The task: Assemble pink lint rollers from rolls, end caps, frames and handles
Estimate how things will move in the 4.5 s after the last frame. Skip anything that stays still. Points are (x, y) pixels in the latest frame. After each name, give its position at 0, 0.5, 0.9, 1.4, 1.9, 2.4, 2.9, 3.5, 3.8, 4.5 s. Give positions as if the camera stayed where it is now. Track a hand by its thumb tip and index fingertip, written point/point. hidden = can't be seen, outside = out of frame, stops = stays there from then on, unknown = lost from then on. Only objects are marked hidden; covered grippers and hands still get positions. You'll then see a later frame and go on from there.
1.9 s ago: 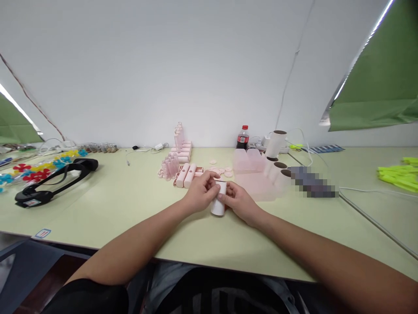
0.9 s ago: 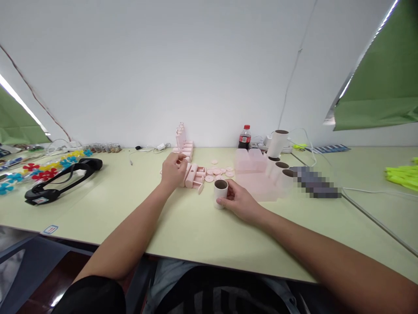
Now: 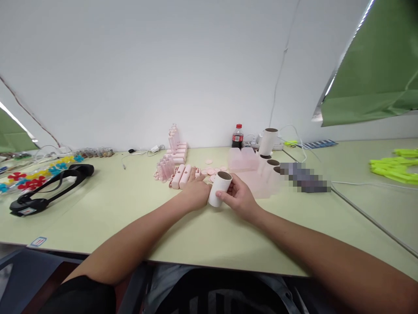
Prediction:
white lint paper roll: (219, 189) (222, 189) (220, 197) (220, 198) (223, 194) (239, 176) (233, 183) (229, 188) (229, 188) (227, 190)
round pink end cap: hidden hidden (209, 178) (214, 181) (219, 177) (242, 158) (233, 165) (228, 169) (228, 170) (223, 172)
left hand: (208, 193)/(212, 195) (207, 187)/(208, 188) (209, 178)/(212, 176) (212, 183)/(215, 181) (217, 191)/(219, 170) (223, 197)/(225, 181) (229, 200)/(227, 185) (230, 202)/(227, 187) (229, 201)/(226, 184) (220, 196)/(224, 191)
right hand: (216, 192)/(218, 182) (218, 190)/(218, 180) (214, 199)/(211, 188) (213, 199)/(211, 189) (215, 193)/(215, 185) (236, 174)/(239, 170) (228, 180)/(231, 174) (225, 184)/(226, 179) (224, 185)/(225, 179) (222, 188)/(222, 181)

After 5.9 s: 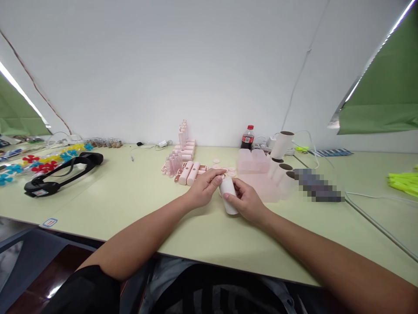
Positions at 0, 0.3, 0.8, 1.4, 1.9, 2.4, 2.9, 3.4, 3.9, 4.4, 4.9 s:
white lint paper roll: (229, 196) (233, 185) (229, 185) (228, 190) (229, 197) (229, 196) (229, 198) (229, 196) (240, 187) (242, 186) (235, 192)
round pink end cap: hidden hidden hidden (220, 176) (224, 181) (224, 180) (224, 181) (227, 180) (243, 171) (247, 172) (238, 178)
left hand: (222, 177)/(228, 172) (221, 175)/(227, 173) (218, 171)/(222, 168) (219, 176)/(226, 164) (228, 190)/(234, 170) (224, 180)/(229, 174) (224, 178)/(226, 172) (221, 178)/(219, 161) (221, 185)/(229, 171) (214, 182)/(218, 178) (190, 168)/(188, 169)
right hand: (223, 194)/(224, 186) (231, 188)/(238, 174) (227, 192)/(240, 192) (225, 195)/(232, 187) (225, 194)/(227, 176) (225, 195)/(226, 179) (225, 197)/(224, 179) (226, 194)/(227, 176) (237, 184)/(242, 171) (240, 180)/(246, 170) (234, 186)/(237, 177)

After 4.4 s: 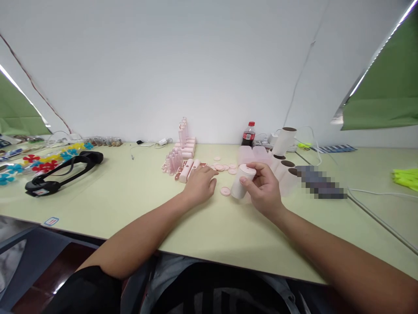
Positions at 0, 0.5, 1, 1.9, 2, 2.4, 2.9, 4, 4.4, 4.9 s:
white lint paper roll: (242, 183) (235, 189) (233, 191) (241, 178) (240, 178) (243, 181) (235, 185) (224, 202) (224, 200) (222, 199)
round pink end cap: (248, 169) (239, 175) (237, 176) hidden hidden hidden hidden hidden hidden hidden
pink lint roller frame: (194, 167) (195, 168) (198, 170) (233, 169) (233, 169) (239, 172) (236, 177) (226, 188) (226, 186) (223, 186)
left hand: (214, 180)/(219, 175) (190, 166)/(188, 166) (198, 172)/(192, 168) (230, 178)/(224, 185) (231, 179)/(224, 186) (231, 186)/(230, 186) (230, 189)/(230, 174) (231, 191)/(233, 183) stops
right hand: (240, 177)/(247, 167) (234, 183)/(238, 174) (232, 185)/(236, 176) (250, 164)/(248, 167) (250, 165)/(248, 167) (257, 161)/(250, 166) (247, 171)/(226, 175) (230, 180)/(214, 199) (230, 183)/(215, 199) (228, 185)/(214, 197)

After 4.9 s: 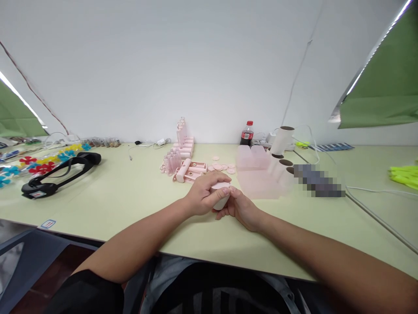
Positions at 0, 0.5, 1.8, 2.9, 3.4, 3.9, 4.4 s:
white lint paper roll: (221, 199) (220, 199) (223, 196) (220, 197) (226, 190) (199, 170) (219, 185)
pink lint roller frame: (219, 187) (218, 187) (214, 197) (211, 198) (216, 189) (208, 168) (228, 183)
left hand: (228, 190)/(233, 183) (228, 189)/(231, 184) (220, 178)/(229, 176) (217, 173)/(225, 174) (211, 166)/(222, 164) (207, 160)/(206, 163) (223, 174)/(224, 178)
right hand: (227, 185)/(213, 197) (225, 186)/(211, 196) (225, 179)/(214, 196) (217, 191)/(215, 196) (229, 181)/(219, 193) (216, 198)/(216, 198) (218, 192)/(219, 189)

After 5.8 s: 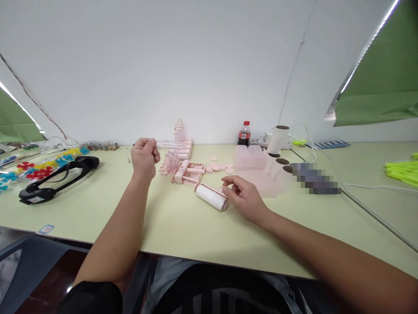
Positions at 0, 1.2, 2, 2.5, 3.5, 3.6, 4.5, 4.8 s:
translucent pink handle: (166, 145) (237, 185) (240, 182) (215, 183) (215, 193) (216, 193) (218, 192) (216, 188)
left hand: (157, 140)/(154, 145) (165, 169)/(164, 169) (162, 147)/(162, 151) (212, 173)/(214, 174) (215, 190)/(202, 200) (216, 189)/(203, 200) (219, 186)/(207, 196) (216, 182)/(203, 193)
right hand: (224, 187)/(221, 182) (225, 186)/(224, 188) (229, 186)/(228, 189) (218, 194)/(216, 192) (219, 199)/(217, 200) (219, 199)/(217, 199) (221, 197)/(221, 192) (219, 195)/(218, 188)

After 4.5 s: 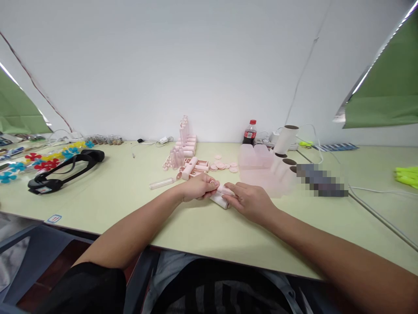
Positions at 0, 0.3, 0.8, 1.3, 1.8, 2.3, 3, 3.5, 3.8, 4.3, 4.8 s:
white lint paper roll: (219, 200) (219, 200) (219, 200) (217, 194) (223, 186) (241, 165) (240, 166) (237, 169) (236, 171) (239, 170) (208, 143)
pink lint roller frame: (221, 189) (221, 189) (221, 189) (220, 189) (225, 180) (232, 170) (231, 172) (227, 174) (226, 175) (228, 176) (204, 155)
translucent pink handle: (222, 189) (221, 185) (224, 175) (206, 162) (214, 167) (221, 174) (222, 176) (219, 180) (217, 180) (215, 180) (199, 176)
left hand: (224, 184)/(211, 194) (221, 180)/(208, 190) (216, 172)/(216, 171) (211, 170)/(210, 159) (217, 174)/(215, 166) (223, 180)/(220, 178) (225, 183)/(221, 179) (223, 183)/(220, 181) (223, 183)/(218, 184) (224, 184)/(220, 180) (207, 162)/(203, 166)
right hand: (225, 195)/(225, 190) (223, 192)/(222, 186) (234, 179)/(232, 176) (218, 204)/(215, 185) (226, 195)/(219, 179) (243, 172)/(239, 162) (240, 175)/(239, 164) (233, 179)/(232, 165) (231, 181)/(232, 166) (233, 184)/(230, 181) (244, 171)/(239, 170)

